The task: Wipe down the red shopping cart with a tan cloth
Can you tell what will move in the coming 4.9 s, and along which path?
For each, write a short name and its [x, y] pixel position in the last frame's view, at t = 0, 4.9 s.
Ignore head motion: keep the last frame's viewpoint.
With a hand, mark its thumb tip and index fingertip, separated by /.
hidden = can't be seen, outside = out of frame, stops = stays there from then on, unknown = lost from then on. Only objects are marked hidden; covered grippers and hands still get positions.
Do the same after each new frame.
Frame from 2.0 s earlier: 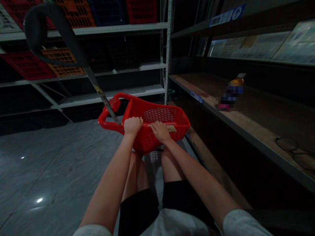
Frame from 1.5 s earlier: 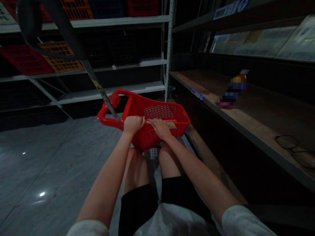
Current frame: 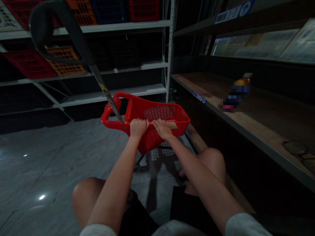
red shopping cart: [150, 121] [143, 128]
tan cloth: [171, 125] [148, 132]
left hand: [148, 120]/[144, 124] [119, 123]/[115, 119]
right hand: [154, 125]/[153, 122] [141, 137]/[144, 129]

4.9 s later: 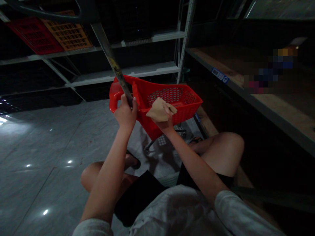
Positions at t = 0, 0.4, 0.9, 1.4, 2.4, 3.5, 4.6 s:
tan cloth: [160, 110] [159, 119] [151, 117] [156, 130] [174, 124] [160, 115] [157, 118]
left hand: [133, 99]/[129, 95] [133, 99]/[129, 97] [134, 100]/[129, 97] [134, 101]/[130, 98] [133, 101]/[129, 99] [137, 107]/[132, 103] [144, 109]/[145, 107]
right hand: [154, 115]/[157, 107] [153, 122]/[151, 116] [150, 122]/[152, 115] [151, 132]/[151, 131] [176, 123]/[177, 120] [162, 120]/[160, 115] [153, 123]/[152, 117]

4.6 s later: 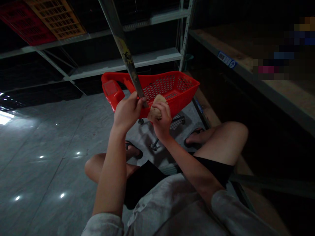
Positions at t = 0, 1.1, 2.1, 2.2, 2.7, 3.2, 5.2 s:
red shopping cart: [153, 96] [156, 93] [149, 94] [150, 94] [148, 97] [152, 96] [163, 90]
tan cloth: [157, 108] [170, 103] [160, 95] [159, 94] [155, 76] [186, 100] [152, 95]
left hand: [142, 98]/[144, 96] [150, 95]/[147, 95] [148, 95]/[150, 86] [146, 99]/[149, 93] [147, 98]/[152, 101] [174, 99]/[174, 101] [150, 96]/[148, 102]
right hand: [152, 113]/[151, 107] [167, 106]/[166, 102] unknown

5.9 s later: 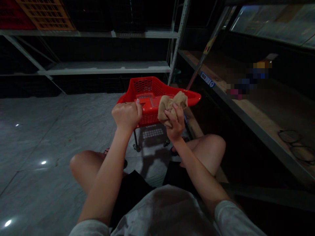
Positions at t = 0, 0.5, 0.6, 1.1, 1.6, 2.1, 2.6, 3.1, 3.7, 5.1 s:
red shopping cart: [153, 102] [153, 99] [153, 99] [154, 101] [155, 102] [154, 101] [149, 102] [147, 103] [146, 104] [146, 106]
tan cloth: [171, 107] [161, 107] [157, 111] [157, 106] [136, 114] [144, 119] [154, 118] [159, 116] [141, 114] [169, 119]
left hand: [137, 101]/[135, 109] [146, 101]/[145, 104] [152, 105]/[149, 95] [154, 107]/[158, 97] [140, 115]/[140, 104] [143, 122]/[149, 108] [151, 116]/[156, 110] [162, 118]/[164, 106] [141, 115]/[136, 103] [176, 128]/[182, 116]
right hand: [168, 117]/[165, 111] [160, 117]/[156, 109] [154, 117]/[157, 102] [173, 90]/[163, 90] [173, 93]/[166, 96] [175, 95]/[168, 96] [164, 103]/[154, 104] [167, 103]/[165, 110] [157, 112]/[154, 110] [167, 96]/[151, 98]

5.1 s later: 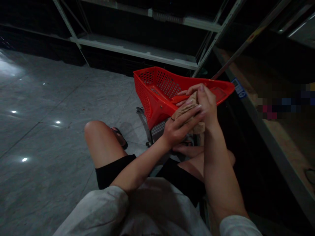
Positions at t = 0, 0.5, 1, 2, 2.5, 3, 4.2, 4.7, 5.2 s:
red shopping cart: [168, 95] [169, 94] [167, 96] [169, 102] [168, 106] [167, 102] [168, 104] [169, 106] [168, 103]
tan cloth: [190, 115] [155, 104] [157, 109] [160, 119] [158, 112] [170, 116] [123, 104] [114, 104] [161, 113]
left hand: [194, 126]/[209, 115] [153, 103]/[152, 93] [157, 125]/[151, 115] [162, 123]/[165, 113] [162, 114]/[167, 106] [181, 122]/[186, 104] [143, 98]/[141, 105] [138, 101]/[134, 108] [186, 116]/[183, 115]
right hand: [196, 90]/[175, 88] [171, 108]/[169, 103] [184, 112]/[179, 108] [188, 115]/[182, 115] [195, 115]/[191, 118] [195, 113]/[194, 118] [197, 111]/[200, 120] [204, 110]/[207, 119] [202, 110]/[205, 118]

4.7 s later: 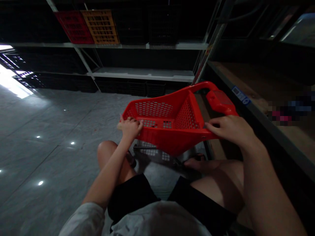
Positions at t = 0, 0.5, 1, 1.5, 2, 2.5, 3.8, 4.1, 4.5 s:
red shopping cart: [171, 122] [170, 119] [174, 119] [180, 121] [184, 117] [182, 117] [175, 117] [176, 119] [175, 119]
tan cloth: [122, 125] [165, 129] [157, 127] [199, 111] [203, 123] [201, 106] [193, 125] [174, 127] [169, 125]
left hand: [142, 120]/[140, 126] [189, 130]/[186, 129] [173, 134]/[181, 128] [205, 103]/[207, 104] [204, 121]/[209, 118] [199, 103]/[200, 106] [192, 125]/[192, 126] [169, 130]/[172, 125] [161, 131]/[165, 125]
right hand: [205, 124]/[211, 132] [203, 123]/[209, 131] [224, 111]/[221, 118] [227, 115]/[226, 124] [224, 116]/[223, 126] [222, 116]/[221, 127] [220, 115]/[221, 121] [213, 114]/[216, 120] [190, 122]/[194, 126]

